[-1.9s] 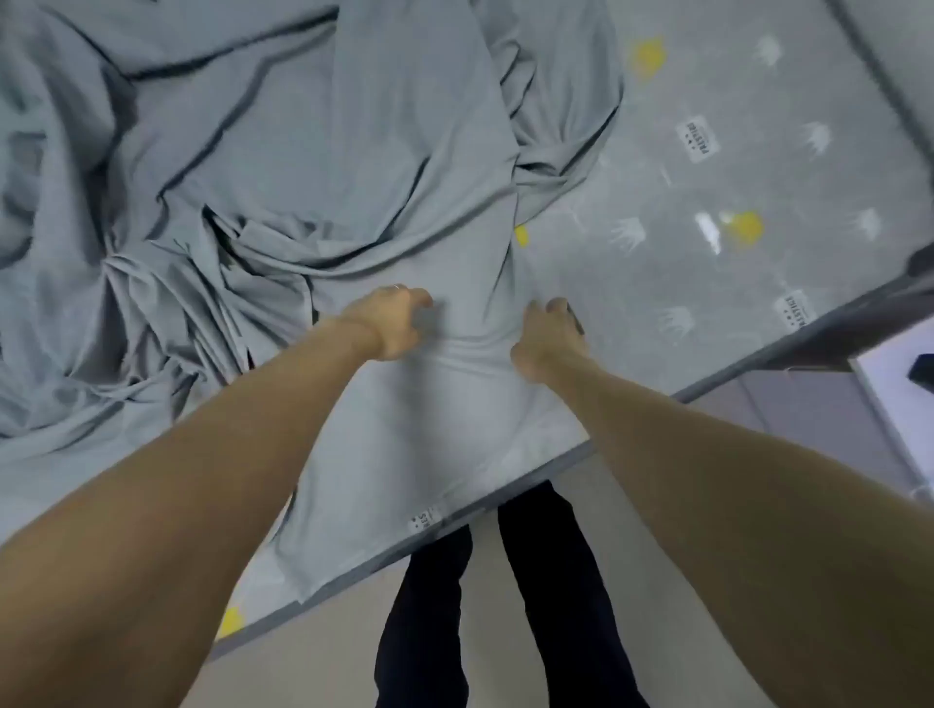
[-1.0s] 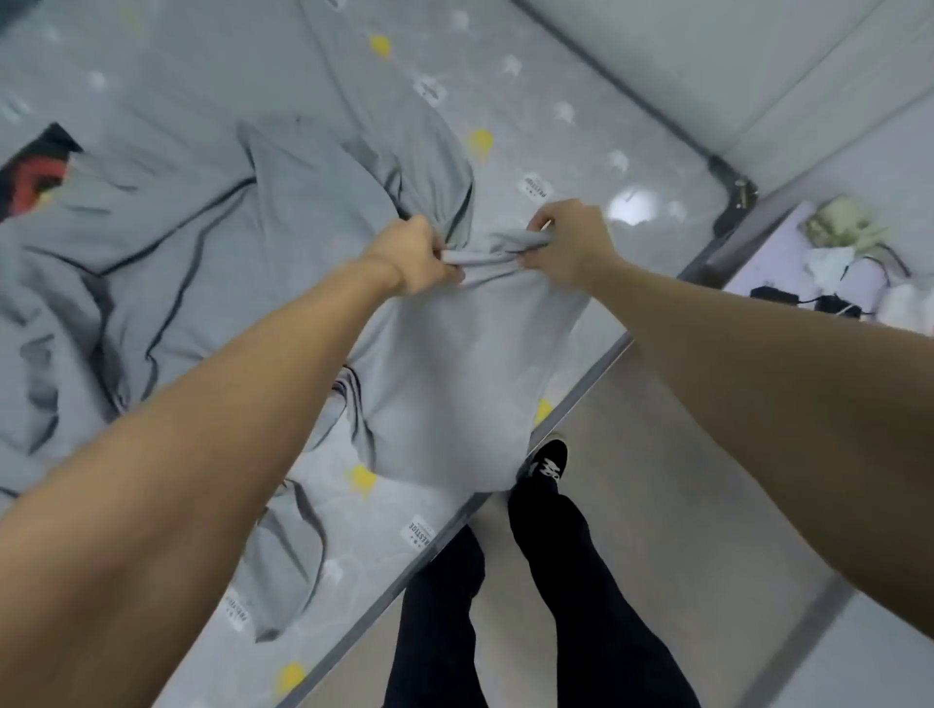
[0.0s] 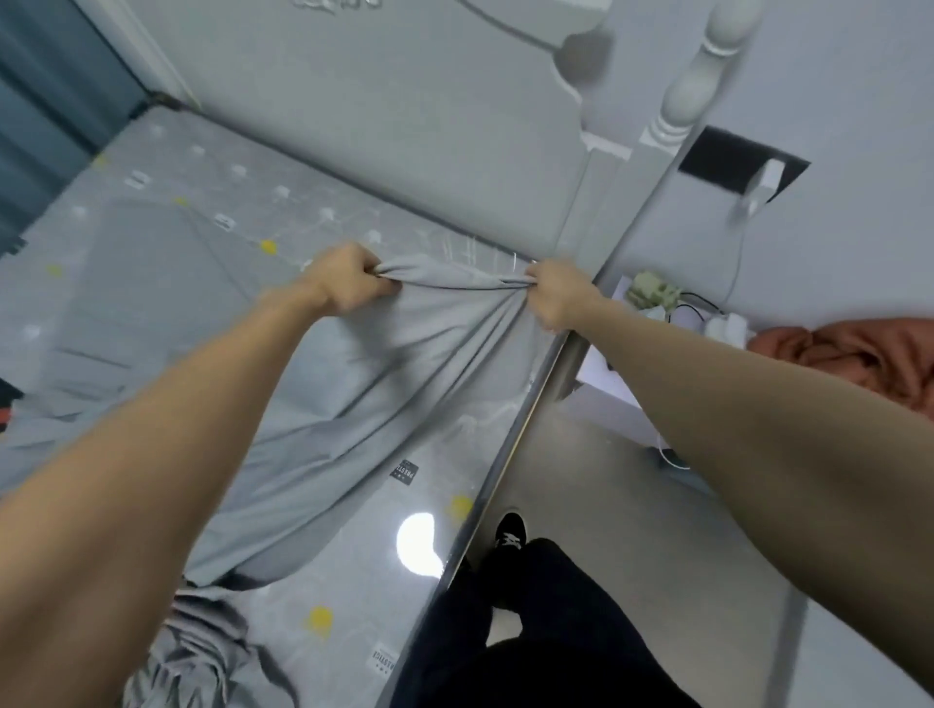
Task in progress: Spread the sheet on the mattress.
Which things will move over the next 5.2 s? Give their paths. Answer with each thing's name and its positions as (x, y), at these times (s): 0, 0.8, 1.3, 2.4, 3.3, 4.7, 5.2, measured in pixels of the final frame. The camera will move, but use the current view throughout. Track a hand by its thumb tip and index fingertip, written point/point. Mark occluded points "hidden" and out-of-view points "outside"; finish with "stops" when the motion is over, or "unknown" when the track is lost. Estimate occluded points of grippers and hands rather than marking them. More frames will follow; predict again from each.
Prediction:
gray bed sheet: (299, 409) (487, 347) (425, 316) (240, 431) (191, 677) outside outside
left hand: (393, 285)/(374, 298) (509, 230)/(503, 229) (517, 350)/(508, 314) (382, 437)/(376, 427) outside outside outside
right hand: (541, 301)/(534, 303) (582, 254)/(583, 243) (516, 337)/(545, 306) (416, 424)/(411, 406) outside outside outside

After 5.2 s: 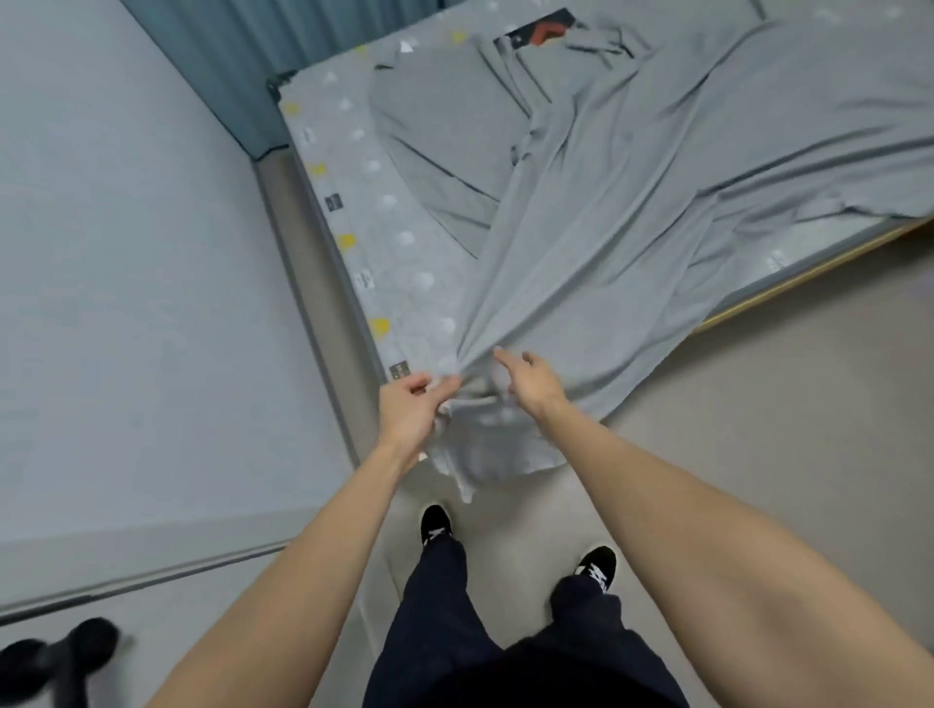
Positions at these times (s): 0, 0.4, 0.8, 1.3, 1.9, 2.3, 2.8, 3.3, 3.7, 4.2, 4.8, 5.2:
gray bed sheet: (628, 182) (558, 182) (597, 131) (548, 151) (499, 184) (501, 130) (505, 62) outside outside outside outside outside
left hand: (465, 386)/(448, 397) (421, 345)/(423, 368) (444, 310)/(433, 306) (423, 228)/(427, 227) (422, 228)/(435, 222) (412, 164)/(409, 174) (354, 102)/(364, 105) (311, 83)/(321, 75) (293, 20)/(284, 15) (253, 9)/(257, 6) outside outside
right hand: (492, 349)/(520, 362) (423, 399)/(428, 392) (475, 318)/(494, 318) (456, 251)/(471, 251) (430, 232)/(455, 226) (407, 199)/(425, 200) (367, 114)/(364, 124) (318, 62)/(315, 66) (263, 31)/(289, 64) (245, 27)/(265, 35) (207, 2)/(217, 18) outside

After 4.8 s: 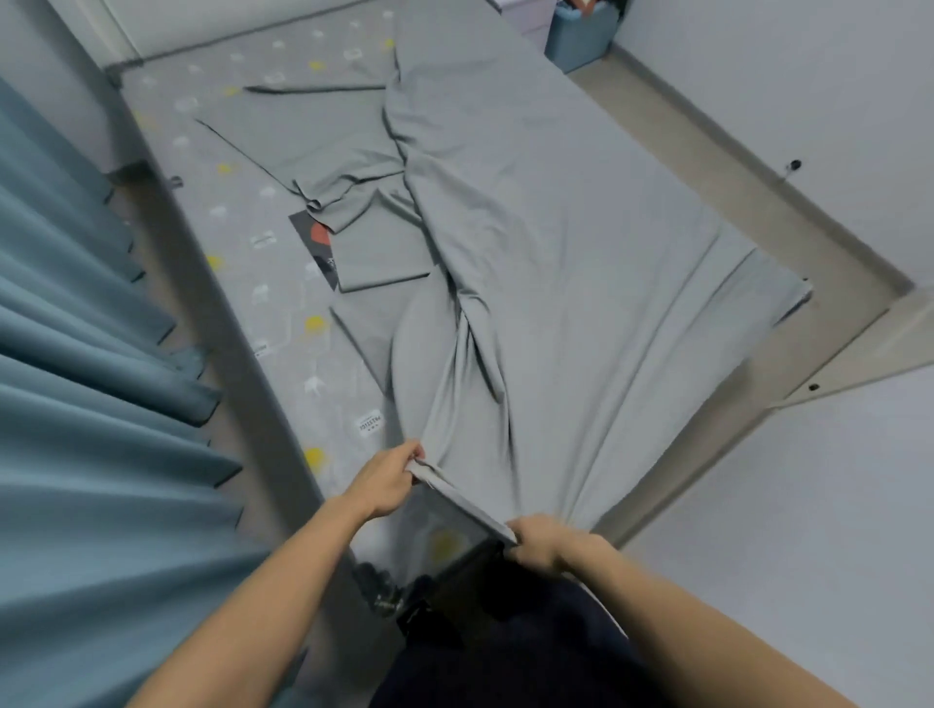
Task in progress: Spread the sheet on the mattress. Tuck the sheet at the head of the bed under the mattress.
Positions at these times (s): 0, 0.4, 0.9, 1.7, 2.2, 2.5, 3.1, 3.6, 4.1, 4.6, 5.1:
gray bed sheet: (525, 255) (511, 264) (457, 282) (377, 392) (383, 407) (373, 421) (501, 275) stops
left hand: (408, 474)/(419, 468) (398, 512)/(413, 490) (373, 515)/(369, 519) outside (231, 693)/outside outside (297, 579)/(304, 578) (254, 344)/(246, 346) (168, 151)/(167, 159) (152, 88)/(166, 90) (190, 76)/(196, 79)
right hand: (511, 554)/(512, 548) (436, 521)/(439, 524) (457, 567)/(479, 516) outside/(318, 636) outside outside (334, 639)/(342, 592) (303, 374)/(319, 357) (241, 204)/(262, 202) (206, 124)/(226, 128) (210, 107)/(231, 116)

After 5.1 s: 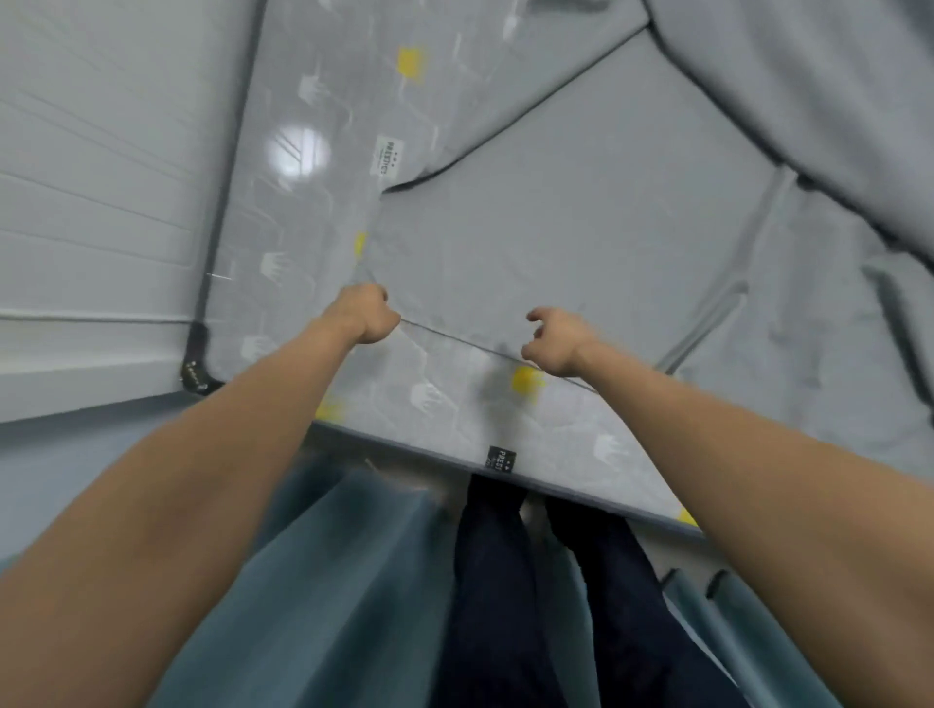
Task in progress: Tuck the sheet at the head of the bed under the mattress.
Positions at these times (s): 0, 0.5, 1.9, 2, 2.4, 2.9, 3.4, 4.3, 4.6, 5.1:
gray bed sheet: (700, 204) (646, 224) (878, 261) (819, 295) (662, 348) (279, 276) (192, 255) (383, 153) (383, 153) (382, 123)
left hand: (393, 313)/(380, 302) (429, 306)/(431, 305) (235, 406)/(299, 345) (247, 392)/(265, 368) (141, 396)/(96, 365) outside outside (119, 244)/(149, 221) (262, 184)/(270, 163) (352, 142)/(353, 84)
right hand: (527, 347)/(530, 317) (473, 333)/(488, 272) (279, 395)/(285, 393) (242, 400)/(259, 398) (211, 429)/(233, 419) (54, 418)/(68, 389) (24, 481)/(68, 431) (209, 309)/(231, 288) (346, 199)/(358, 185) (353, 150)/(363, 96)

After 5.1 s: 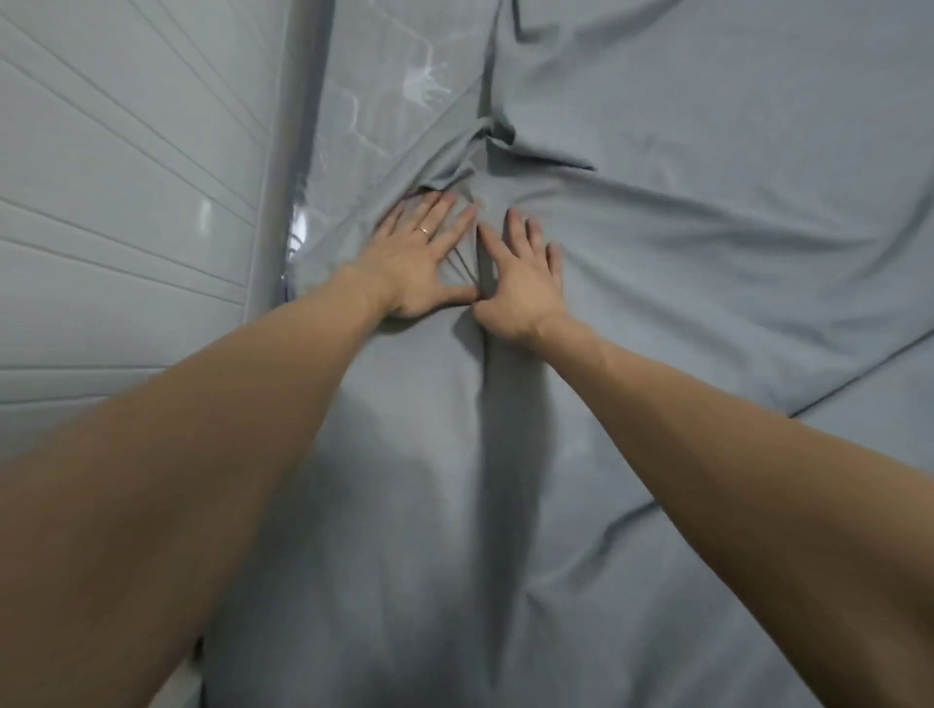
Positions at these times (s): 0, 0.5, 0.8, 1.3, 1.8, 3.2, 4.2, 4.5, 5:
gray bed sheet: (642, 307) (559, 141) (569, 152) (551, 202) (451, 404) (368, 655) (392, 647) outside (886, 222)
left hand: (477, 290)/(470, 204) (355, 192)/(323, 154) (412, 174)/(327, 76) (396, 162)/(312, 82) (315, 471)/(239, 445) outside outside outside outside
right hand: (478, 301)/(486, 221) (384, 238)/(387, 187) (435, 211)/(466, 121) (426, 199)/(450, 118) (322, 488)/(316, 410) (307, 679)/(265, 613) (315, 707)/(258, 633) outside outside

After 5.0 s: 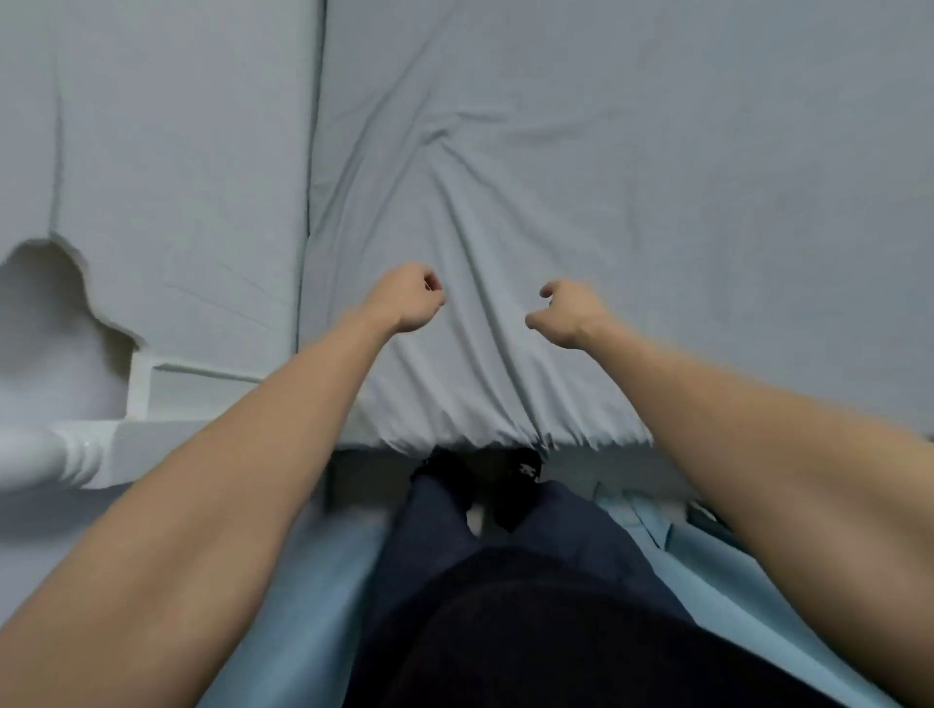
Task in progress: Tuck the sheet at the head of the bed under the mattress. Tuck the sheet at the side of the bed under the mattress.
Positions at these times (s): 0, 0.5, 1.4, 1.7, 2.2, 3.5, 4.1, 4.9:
gray bed sheet: (628, 219) (628, 219) (628, 219) (628, 219) (628, 219) (628, 219) (628, 219) outside
left hand: (440, 292)/(441, 294) (649, 110)/(637, 106) outside outside outside outside outside outside
right hand: (534, 317)/(548, 292) (856, 181)/(865, 155) outside outside outside outside outside outside

